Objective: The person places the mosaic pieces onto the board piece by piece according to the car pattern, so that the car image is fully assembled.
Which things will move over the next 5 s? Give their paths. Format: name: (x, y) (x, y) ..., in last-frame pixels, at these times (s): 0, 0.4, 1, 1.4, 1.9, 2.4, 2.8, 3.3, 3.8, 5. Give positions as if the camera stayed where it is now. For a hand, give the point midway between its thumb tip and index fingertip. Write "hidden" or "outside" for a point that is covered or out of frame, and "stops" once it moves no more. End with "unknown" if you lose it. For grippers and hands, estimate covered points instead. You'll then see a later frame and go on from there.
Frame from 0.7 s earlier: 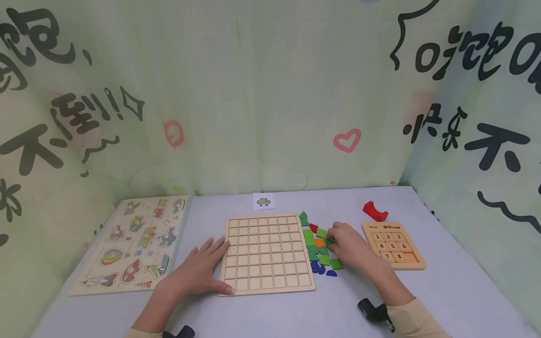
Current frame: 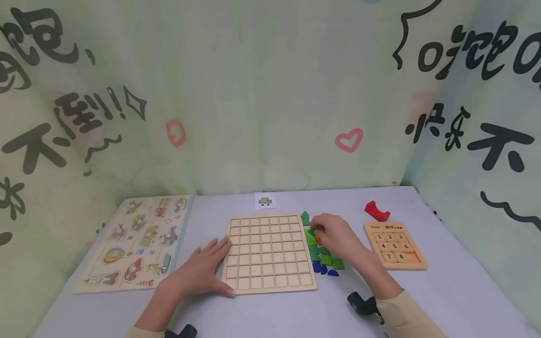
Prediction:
dark green quarter-circle tile: (312, 232) (288, 230) (259, 233) (256, 238) stops
right hand: (318, 230) (294, 227) (266, 229) (263, 232) (263, 234) (265, 237) (268, 240) (298, 235) (323, 223) (328, 226)

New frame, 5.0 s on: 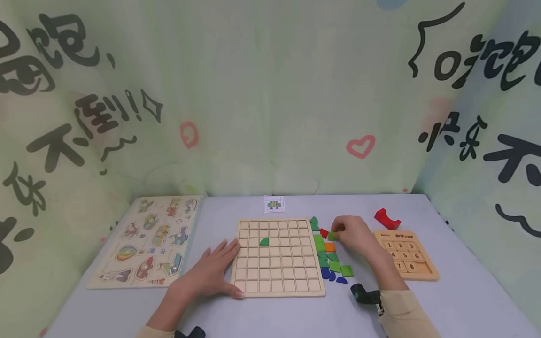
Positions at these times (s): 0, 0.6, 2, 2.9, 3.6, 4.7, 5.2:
light green square tile: (333, 236) (312, 231) (275, 242) stops
right hand: (337, 232) (318, 228) (282, 237) (285, 241) (311, 221) (320, 226) (323, 227)

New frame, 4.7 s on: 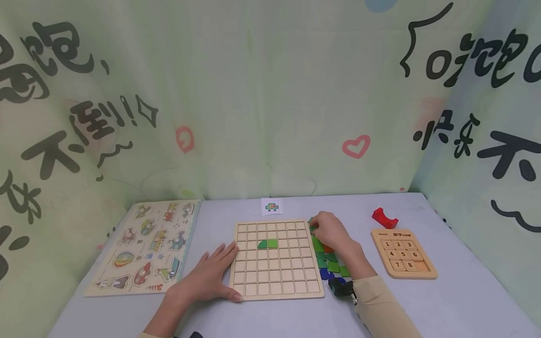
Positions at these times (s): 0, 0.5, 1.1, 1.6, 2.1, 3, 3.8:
dark green quarter-circle tile: (314, 227) (313, 228) (312, 231) (302, 235) (289, 240) (282, 244) (283, 244)
right hand: (318, 226) (321, 228) (319, 228) (309, 234) (296, 237) stops

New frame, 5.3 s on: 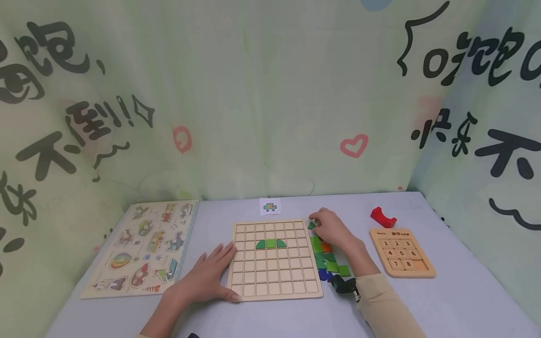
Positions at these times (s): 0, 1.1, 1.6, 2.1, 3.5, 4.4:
dark green quarter-circle tile: (312, 225) (307, 226) (287, 232) (270, 244) (249, 256) (249, 256)
right hand: (317, 222) (315, 224) (294, 229) (279, 240) (258, 250) (261, 253)

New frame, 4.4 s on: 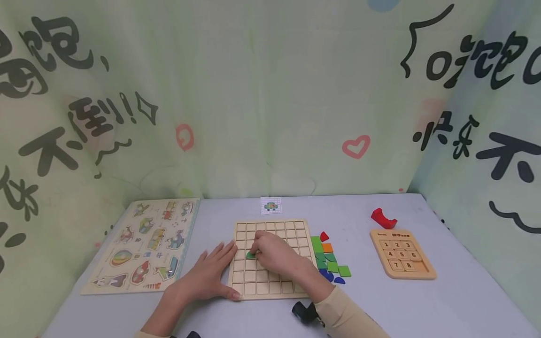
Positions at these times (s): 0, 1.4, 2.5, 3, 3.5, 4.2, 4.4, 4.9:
light green square tile: hidden hidden (315, 238) (314, 237) (314, 236) (300, 235) (289, 240) (267, 251)
right hand: (262, 252) (296, 234) (318, 235) (318, 234) (318, 233) (306, 232) (296, 236) (273, 247)

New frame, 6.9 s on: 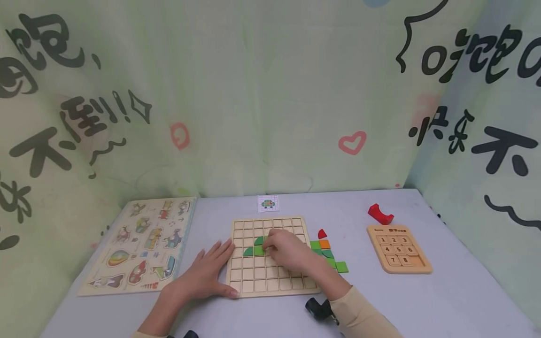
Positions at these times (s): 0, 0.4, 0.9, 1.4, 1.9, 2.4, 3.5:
orange square tile: (325, 244) (325, 244) (324, 244) (324, 244) (323, 244) (323, 243) (304, 242)
right hand: (273, 249) (286, 241) (308, 234) (324, 240) (328, 241) (328, 240) (309, 238)

